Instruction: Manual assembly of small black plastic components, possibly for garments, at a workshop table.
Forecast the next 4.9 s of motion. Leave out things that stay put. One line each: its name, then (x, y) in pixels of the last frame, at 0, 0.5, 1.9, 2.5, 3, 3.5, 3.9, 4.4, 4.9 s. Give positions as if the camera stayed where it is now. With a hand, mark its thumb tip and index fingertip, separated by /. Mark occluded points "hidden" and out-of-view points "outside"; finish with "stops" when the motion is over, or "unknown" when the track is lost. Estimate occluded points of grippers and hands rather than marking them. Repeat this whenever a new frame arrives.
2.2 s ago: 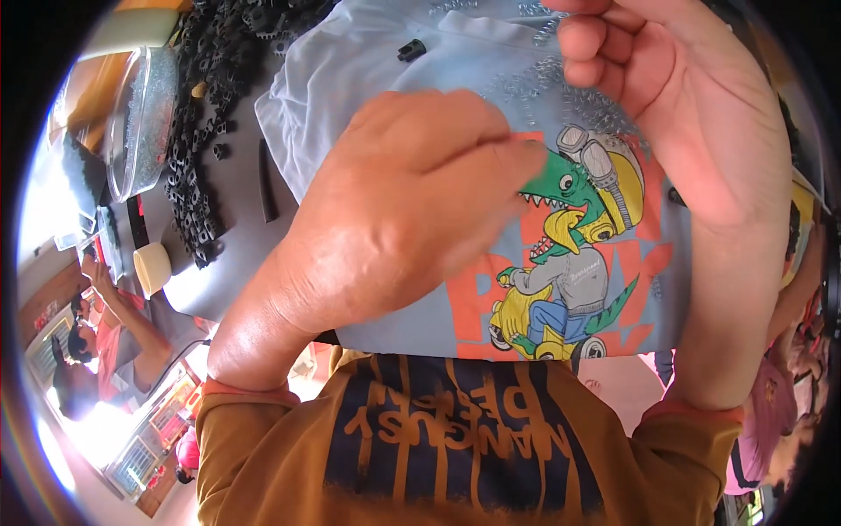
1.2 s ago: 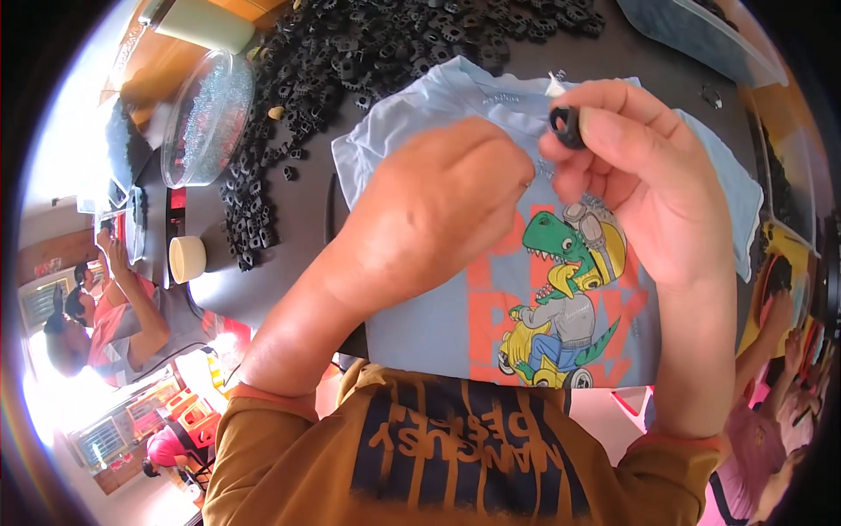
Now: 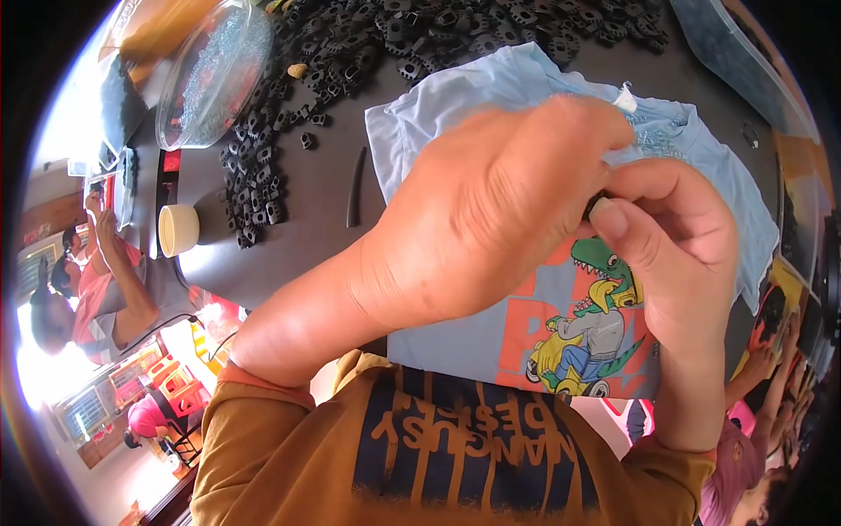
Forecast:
black cord lock housing: (595, 205) hidden (606, 190) (602, 205) (598, 202) (608, 194) (607, 196) (676, 132) hidden
left hand: (572, 175)/(606, 147) (583, 193)/(610, 164) (568, 109)/(578, 113) (608, 154)/(604, 149) (565, 184)/(574, 164) (564, 197)/(593, 168) (574, 219)/(629, 147) (585, 215)/(639, 135) (597, 300)/(614, 275)
right hand: (608, 218)/(604, 189) (644, 198)/(611, 174) (627, 210)/(602, 178) (616, 224)/(601, 180) (608, 237)/(598, 195) (609, 225)/(603, 188) (628, 215)/(610, 185) (689, 158)/(688, 129) (693, 12)/outside

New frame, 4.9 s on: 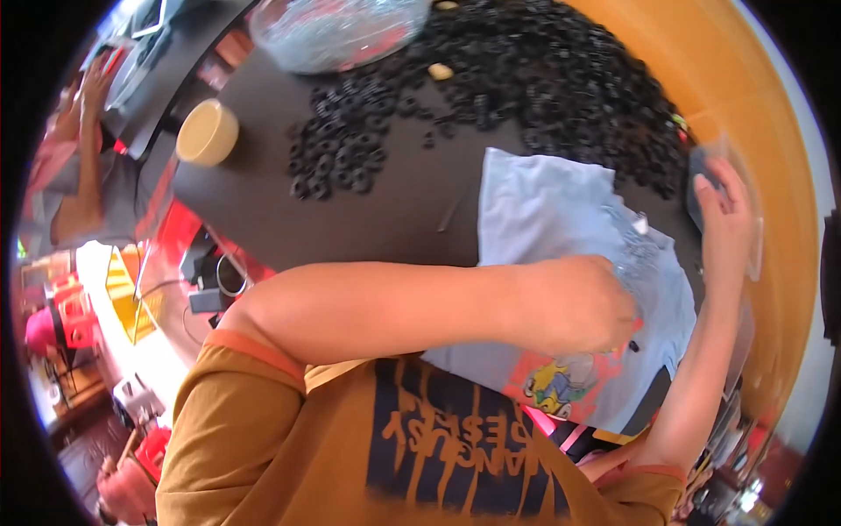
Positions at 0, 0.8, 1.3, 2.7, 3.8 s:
black cord lock housing: hidden (497, 128) (627, 257) hidden (614, 269)
left hand: (586, 339)/(600, 324) (578, 344)/(588, 342) (569, 307)/(570, 301) (577, 252)/(589, 244) (601, 259)/(622, 235)
right hand: (700, 180)/(706, 166) (503, 139)/(501, 120) (611, 263)/(620, 238) (680, 241)/(675, 238) (607, 281)/(620, 265)

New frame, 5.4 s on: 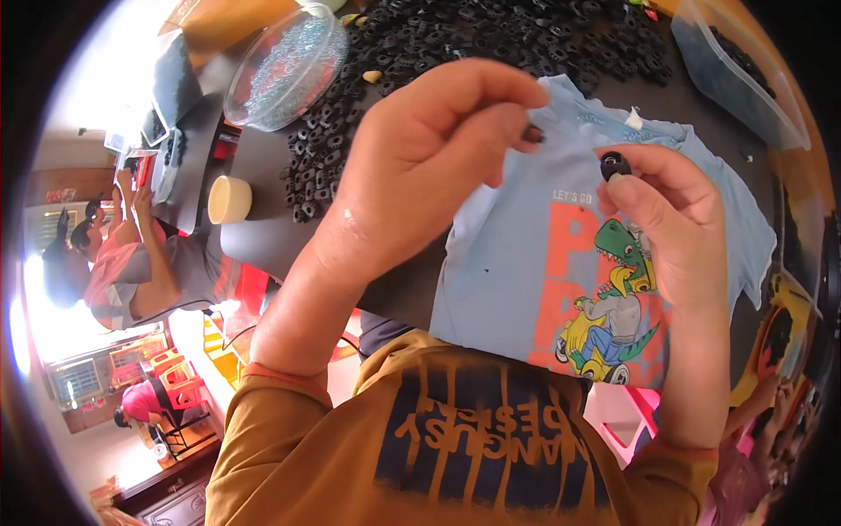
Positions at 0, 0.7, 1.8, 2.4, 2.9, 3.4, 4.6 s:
black cord lock housing: (614, 166) (596, 193) (597, 198) (599, 188) (602, 194) (630, 175) hidden
small black plunger: (532, 134) (581, 182) (587, 188) (593, 179) hidden hidden hidden
left hand: (511, 115)/(533, 100) (565, 163)/(577, 150) (559, 188)/(577, 170) (564, 195)/(590, 158) (568, 211)/(603, 145) (593, 217)/(619, 138) (597, 302)/(602, 293)
right hand: (617, 186)/(608, 154) (601, 218)/(595, 190) (597, 223)/(595, 198) (598, 212)/(594, 190) (617, 208)/(599, 192) (634, 189)/(625, 166) (462, 103)/(456, 89)

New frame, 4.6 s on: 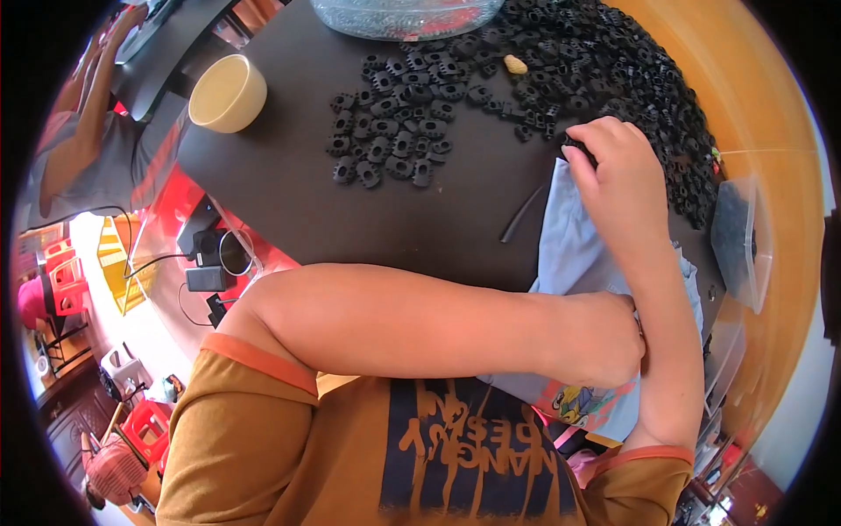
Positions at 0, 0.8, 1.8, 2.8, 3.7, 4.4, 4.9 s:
black cord lock housing: (576, 149) (712, 269) (687, 310) (662, 313) (659, 324) (664, 334) (679, 311)
left hand: (594, 365)/(598, 358) (606, 284)/(616, 278) (609, 342)/(624, 337) (641, 311)/(668, 303) (650, 316)/(669, 314) (650, 338)/(675, 334) (519, 140)/(523, 124)
right hand: (575, 153)/(578, 137) (719, 289)/(711, 260) (681, 323)/(686, 296) (680, 318)/(663, 294) (660, 336)/(660, 311) (670, 337)/(661, 316) (681, 322)/(675, 302)

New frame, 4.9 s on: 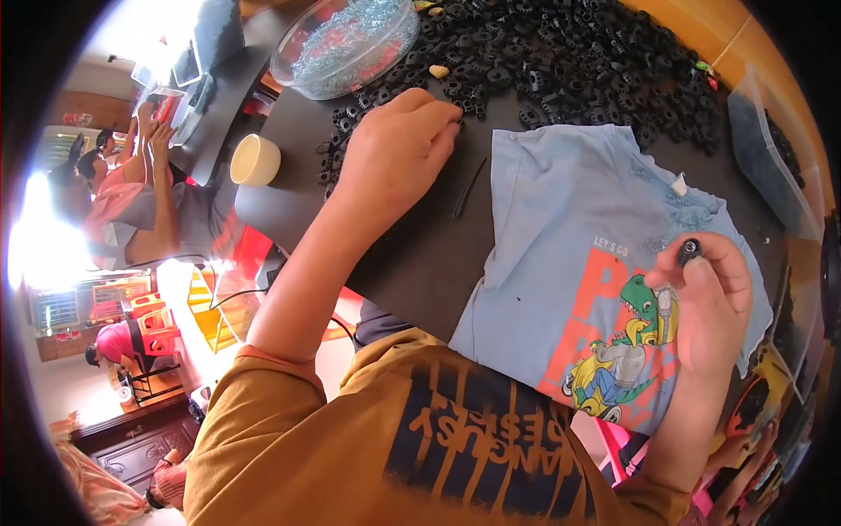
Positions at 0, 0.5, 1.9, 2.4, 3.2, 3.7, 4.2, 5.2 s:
light blue dinosaur T-shirt: (605, 270) (605, 270) (605, 270) (605, 270) (605, 270) (605, 270) (577, 220) (631, 289)
black cord lock housing: (689, 251) (670, 258) (651, 261) (650, 256) (702, 224) hidden hidden hidden
small black plunger: hidden (507, 135) (651, 244) (647, 248) hidden hidden hidden hidden
left hand: (452, 131)/(455, 117) (492, 141)/(496, 131) (643, 255)/(653, 237) (618, 260)/(657, 234) (627, 266)/(672, 220) (611, 301)/(624, 289) (608, 314)/(620, 306) (616, 172)/(631, 148)
right hand: (693, 264)/(681, 242) (678, 270)/(666, 245) (650, 284)/(651, 257) (649, 276)/(650, 250) (708, 241)/(706, 224) (751, 115)/(760, 101) (583, 167)/(571, 146) (673, 285)/(681, 285)

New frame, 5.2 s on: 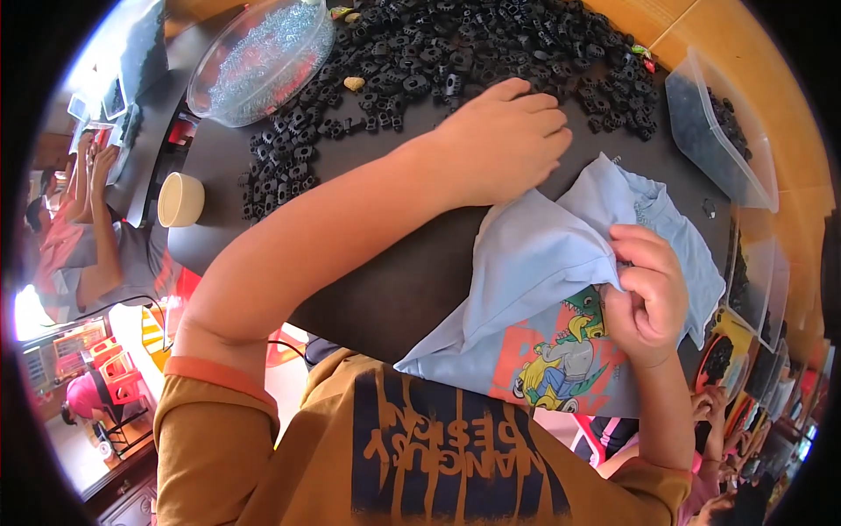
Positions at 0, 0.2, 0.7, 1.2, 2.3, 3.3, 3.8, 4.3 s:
light blue dinosaur T-shirt: (572, 283) (574, 284) (574, 282) (582, 278) (584, 288) (587, 294) (586, 292) (572, 288)
pile of black plastic parts: (460, 53) (450, 56) (450, 62) (449, 41) (456, 20) (470, 25) (463, 29) (454, 30)
left hand: (546, 166)/(561, 139) (498, 154)/(518, 127) (532, 219)/(560, 159) (569, 145)/(590, 108) (515, 104)/(514, 97) (617, 125)/(615, 120) (531, 127)/(537, 116) (423, 100)/(416, 92)
right hand: (615, 275)/(623, 277) (625, 281)/(636, 283) (622, 279)/(632, 277) (623, 276)/(632, 273) (612, 261)/(618, 256) (595, 268)/(603, 260) (604, 267)/(609, 260) (600, 201)/(597, 190)

